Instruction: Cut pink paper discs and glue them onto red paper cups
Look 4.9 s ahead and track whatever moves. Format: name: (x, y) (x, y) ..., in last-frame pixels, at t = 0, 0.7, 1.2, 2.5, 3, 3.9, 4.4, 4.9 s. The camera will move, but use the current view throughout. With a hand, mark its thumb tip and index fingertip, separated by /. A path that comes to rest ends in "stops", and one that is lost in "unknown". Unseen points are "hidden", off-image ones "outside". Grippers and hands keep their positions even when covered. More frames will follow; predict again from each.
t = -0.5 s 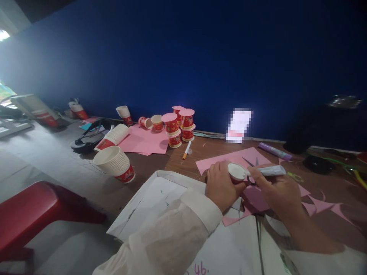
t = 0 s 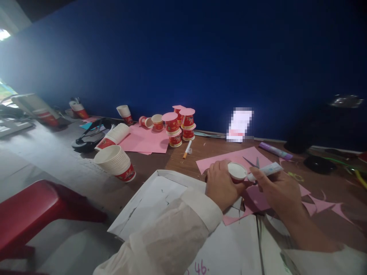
white and blue glue pen: (264, 172) (266, 171) (266, 172) (273, 169) (265, 170) (263, 170) (265, 169) (274, 167)
right hand: (250, 165)/(257, 183) (252, 168)/(252, 167) (252, 169)/(250, 172) (256, 165)/(255, 170) (251, 168)/(252, 171) (250, 168)/(250, 169) (252, 166)/(255, 177) (259, 163)/(258, 172)

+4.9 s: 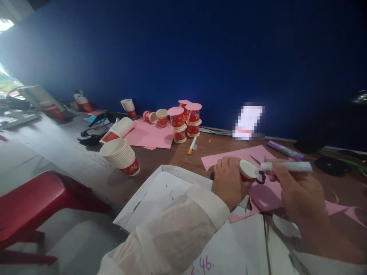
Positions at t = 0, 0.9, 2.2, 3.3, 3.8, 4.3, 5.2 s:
red paper cup: (248, 171) (248, 172) (243, 168) (243, 168) (243, 167) (239, 164) (242, 166)
white and blue glue pen: (287, 167) (274, 169) (276, 167) (279, 167) (274, 168) (280, 167) (274, 167)
left hand: (253, 176)/(241, 162) (249, 178)/(242, 163) (253, 175)/(239, 160) (254, 174)/(237, 162) (253, 172)/(236, 162) (253, 174)/(232, 152) (254, 173)/(237, 162)
right hand: (270, 162)/(268, 171) (260, 165)/(262, 177) (261, 162)/(258, 167) (264, 161)/(260, 171) (260, 162)/(258, 174) (264, 161)/(261, 169) (260, 163)/(258, 167)

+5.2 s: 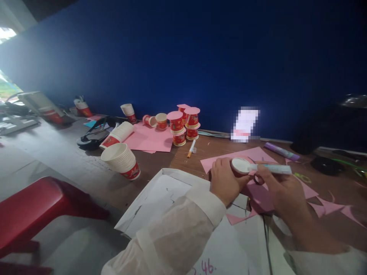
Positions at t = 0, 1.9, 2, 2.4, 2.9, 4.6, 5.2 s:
white and blue glue pen: (271, 169) (271, 172) (275, 172) (271, 172) (272, 171) (278, 173) (276, 173)

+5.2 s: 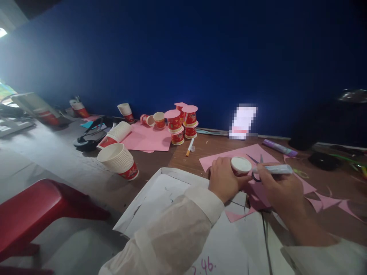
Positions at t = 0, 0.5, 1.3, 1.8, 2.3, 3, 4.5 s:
red paper cup: (241, 167) (241, 166) (241, 166) (226, 157) (224, 157) (226, 157) (239, 176)
white and blue glue pen: (274, 170) (269, 170) (284, 169) (299, 167) (301, 158) stops
pink paper disc: hidden hidden hidden (240, 178) (240, 178) (237, 172) (251, 165)
left hand: (252, 176)/(238, 166) (254, 174)/(234, 164) (255, 174)/(235, 165) (236, 164)/(223, 152) (232, 163)/(222, 153) (232, 163)/(223, 153) (242, 156)/(237, 165)
right hand: (259, 166)/(258, 170) (257, 165)/(256, 168) (269, 163)/(270, 168) (307, 151)/(299, 154) (253, 168)/(250, 168) (239, 171)/(239, 165) unknown

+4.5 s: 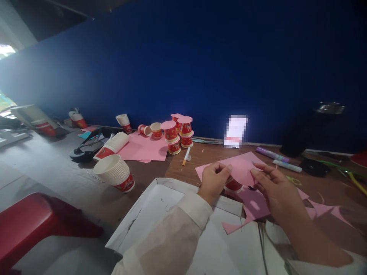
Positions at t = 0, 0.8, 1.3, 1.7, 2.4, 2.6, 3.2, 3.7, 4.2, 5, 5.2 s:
pink paper disc: (242, 174) (237, 170) (236, 171) (237, 172) (237, 173) (237, 172) (236, 172) (234, 171) stops
left hand: (234, 165)/(230, 174) (226, 164)/(225, 172) (225, 165)/(224, 173) (230, 166)/(225, 174) (229, 167)/(223, 165) (227, 168)/(223, 157) (227, 168)/(233, 163) (227, 168)/(233, 162) (227, 167)/(233, 162) (230, 170)/(233, 163) (230, 170)/(231, 162)

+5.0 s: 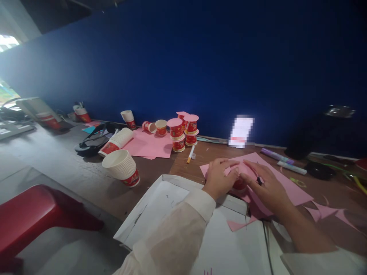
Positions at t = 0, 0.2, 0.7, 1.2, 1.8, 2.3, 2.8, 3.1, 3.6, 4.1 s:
left hand: (237, 169)/(239, 163) (237, 169)/(238, 162) (238, 169)/(237, 162) (228, 162)/(228, 153) (236, 168)/(231, 156) (241, 170)/(233, 158) (241, 171)/(232, 158) (243, 172)/(232, 158) (243, 173)/(232, 157) (249, 189)/(247, 162)
right hand: (242, 172)/(242, 162) (242, 173)/(243, 161) (242, 173)/(244, 162) (270, 166)/(266, 155) (252, 169)/(251, 161) (249, 169)/(251, 161) (245, 171)/(249, 162) (247, 171)/(250, 163) (247, 171)/(251, 162) (246, 182)/(252, 160)

